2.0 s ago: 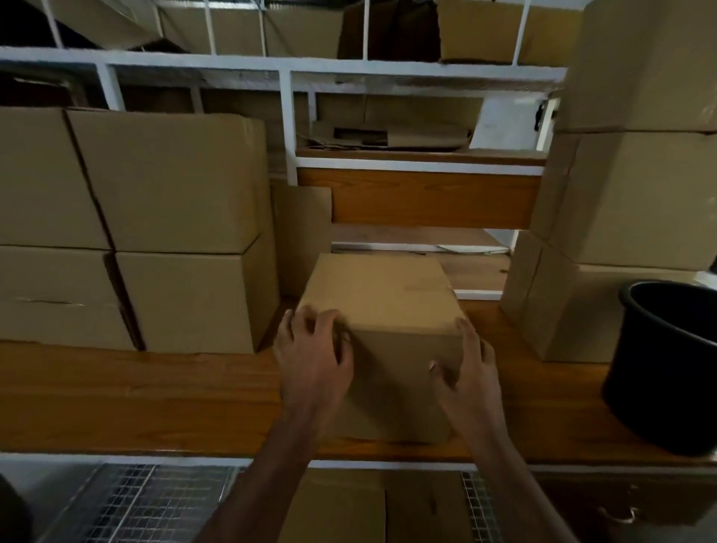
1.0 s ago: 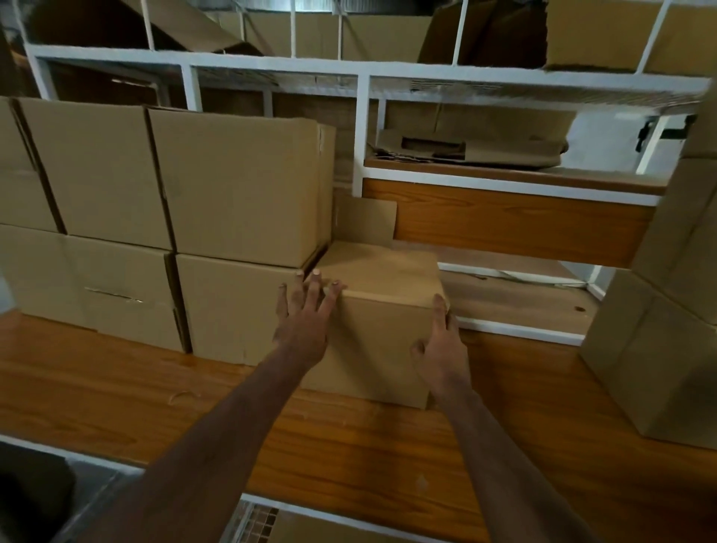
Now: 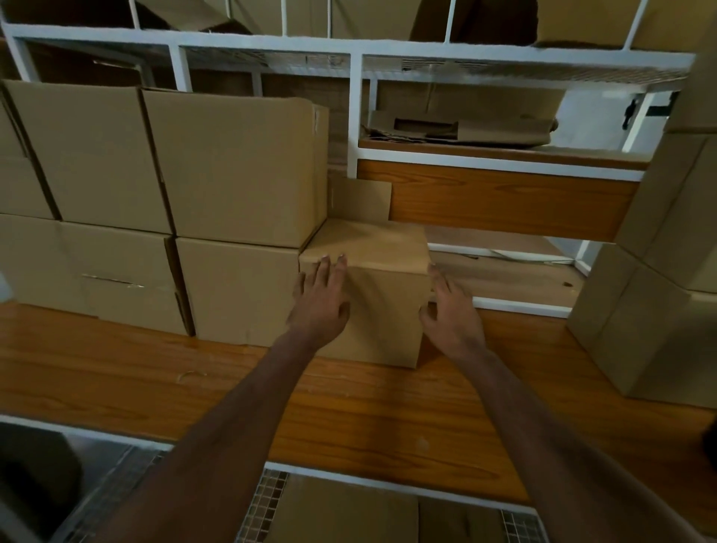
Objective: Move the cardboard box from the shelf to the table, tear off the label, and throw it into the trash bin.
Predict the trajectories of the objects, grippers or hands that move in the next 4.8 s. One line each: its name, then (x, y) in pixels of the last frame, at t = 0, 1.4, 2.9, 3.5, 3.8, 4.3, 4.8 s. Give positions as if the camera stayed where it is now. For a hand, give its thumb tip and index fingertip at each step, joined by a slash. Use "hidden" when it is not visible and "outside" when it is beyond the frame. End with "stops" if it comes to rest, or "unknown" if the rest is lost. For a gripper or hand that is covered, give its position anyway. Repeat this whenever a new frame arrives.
cardboard box with taped seam: (697, 90) outside (703, 81) (612, 322) (610, 344) (589, 381) (597, 388)
left hand: (346, 301)/(338, 254) outside (531, 185)/(518, 135) (476, 375)/(455, 337) (461, 402)/(447, 360) (445, 450)/(431, 418) (452, 440)/(423, 400)
right hand: (420, 305)/(434, 261) outside outside (618, 398)/(670, 371) (609, 424)/(653, 390) (590, 482)/(620, 447) (584, 492)/(627, 448)

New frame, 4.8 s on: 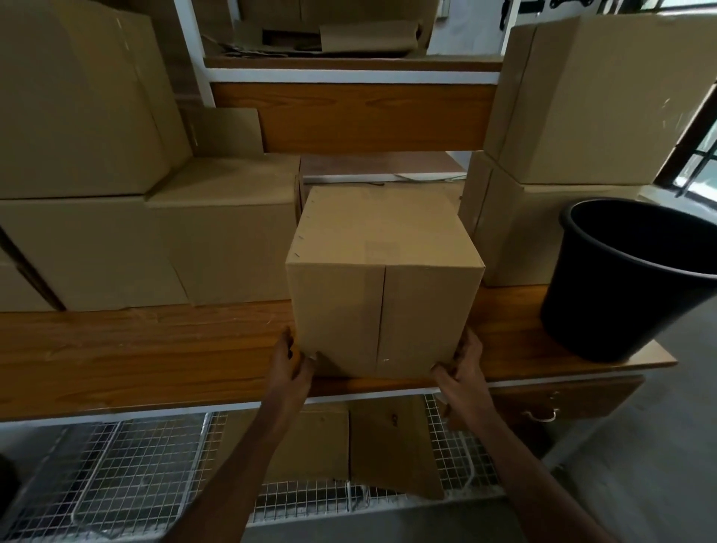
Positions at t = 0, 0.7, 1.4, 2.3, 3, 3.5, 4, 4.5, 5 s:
cardboard box with taped seam: (384, 278) (390, 281) (398, 287) (387, 252) stops
white barcode label: hidden (362, 332) (369, 300) (357, 244) stops
left hand: (316, 351)/(292, 322) (312, 266)/(299, 246) (308, 280)/(310, 265) (293, 217)/(301, 230) (293, 211)/(300, 232) (293, 210)/(299, 231) (294, 213)/(298, 231) stops
right hand: (429, 367)/(465, 326) (468, 248)/(478, 241) (466, 282)/(470, 270) (445, 235)/(481, 210) (323, 226)/(316, 209) (327, 226)/(308, 198) (340, 220)/(326, 218) (321, 221)/(330, 223) (335, 219)/(329, 219)

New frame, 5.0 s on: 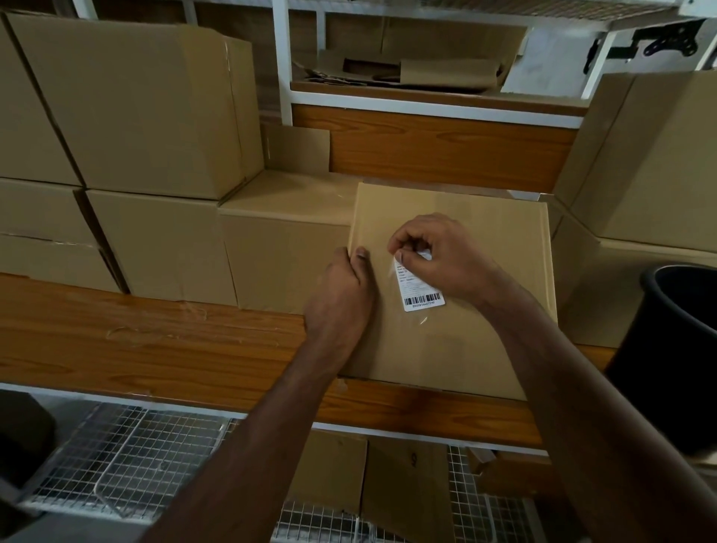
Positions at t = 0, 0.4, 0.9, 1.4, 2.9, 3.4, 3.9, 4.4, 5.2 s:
white barcode label: (418, 281) (419, 280) (411, 280) (412, 292) (412, 291) (415, 286) (423, 281) (430, 276) (444, 327)
right hand: (400, 252)/(393, 252) (406, 249)/(394, 246) (408, 248)/(394, 243) (370, 247)/(398, 249) (387, 276)/(399, 259) (398, 273)/(397, 252) (415, 267)/(404, 247) (428, 260)/(413, 244) (446, 294)/(422, 304)

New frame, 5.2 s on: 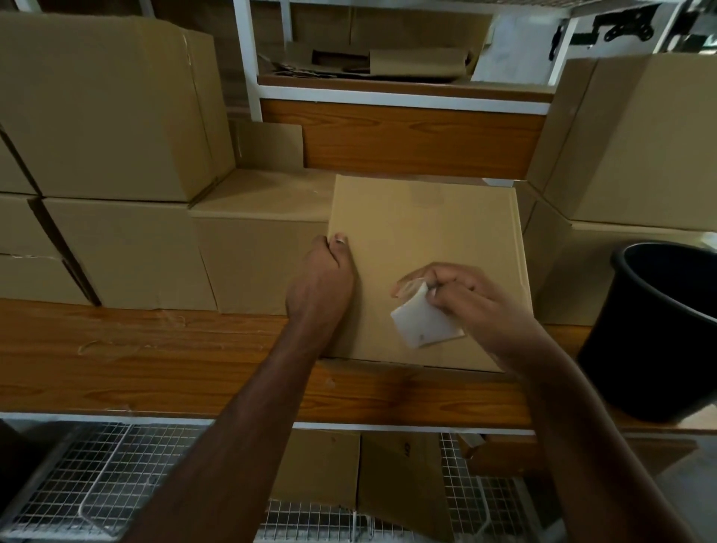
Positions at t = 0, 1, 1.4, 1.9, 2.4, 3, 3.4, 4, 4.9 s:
cardboard box with taped seam: (426, 273) (430, 276) (427, 274) (414, 280) (417, 287) (407, 285) (407, 285) (407, 285) (420, 286)
white barcode label: (425, 318) (404, 333) (394, 331) (443, 285) (450, 253) (533, 255) outside hidden hidden
left hand: (338, 232)/(338, 249) (337, 235)/(337, 252) (336, 234)/(335, 253) (367, 237)/(334, 208) (375, 232)/(361, 228) (445, 230)/(444, 234) (635, 246)/(637, 249) (657, 242)/(655, 241) (371, 289)/(331, 253)
right hand: (425, 285)/(402, 297) (401, 285)/(375, 262) (393, 284)/(373, 270) (454, 250)/(444, 265) (465, 231)/(462, 238) (557, 240)/(560, 240) outside outside (469, 306)/(513, 283)

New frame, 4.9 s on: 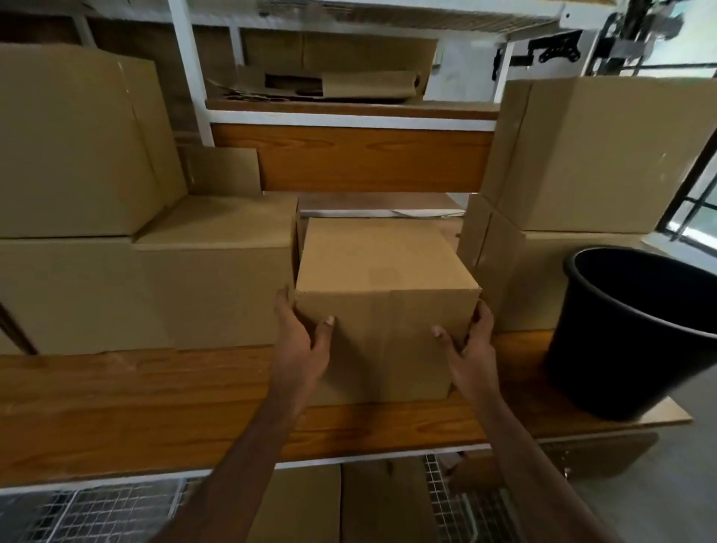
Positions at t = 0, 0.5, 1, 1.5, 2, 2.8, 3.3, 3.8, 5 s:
cardboard box with taped seam: (384, 308) (403, 289) (375, 145) (226, 167) (225, 162) (200, 147) stops
cardboard box with small sticker: (592, 154) (592, 154) (592, 154) (592, 154) (592, 154) (592, 154) (592, 154) (585, 162) (487, 111)
left hand: (334, 316)/(289, 282) (353, 320)/(328, 292) (299, 159)/(259, 121) (134, 190)/(73, 141) (139, 216)/(111, 166) (252, 175)/(254, 134) (493, 177)/(505, 158) (581, 168)/(550, 139) (485, 125)/(418, 95)
right hand: (434, 325)/(475, 298) (451, 322)/(480, 294) (431, 185)/(468, 145) (272, 196)/(295, 154) (252, 188)/(279, 156) (334, 172)/(349, 152) (556, 183)/(549, 181) (657, 151)/(702, 131) (572, 106)/(610, 72)

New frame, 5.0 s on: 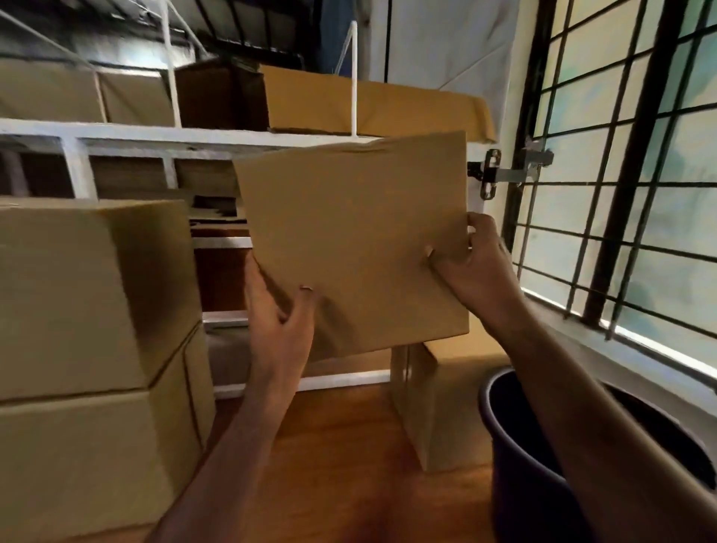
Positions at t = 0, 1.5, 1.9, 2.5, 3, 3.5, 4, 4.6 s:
cardboard box with small sticker: (358, 244) outside outside outside outside outside outside outside
left hand: (321, 274)/(255, 242) outside outside outside outside outside (66, 540)/(83, 510) (77, 513)/(92, 498)
right hand: (424, 246)/(459, 212) outside outside outside/(352, 541) outside/(348, 526) outside outside/(337, 534) (276, 540)/(318, 476)

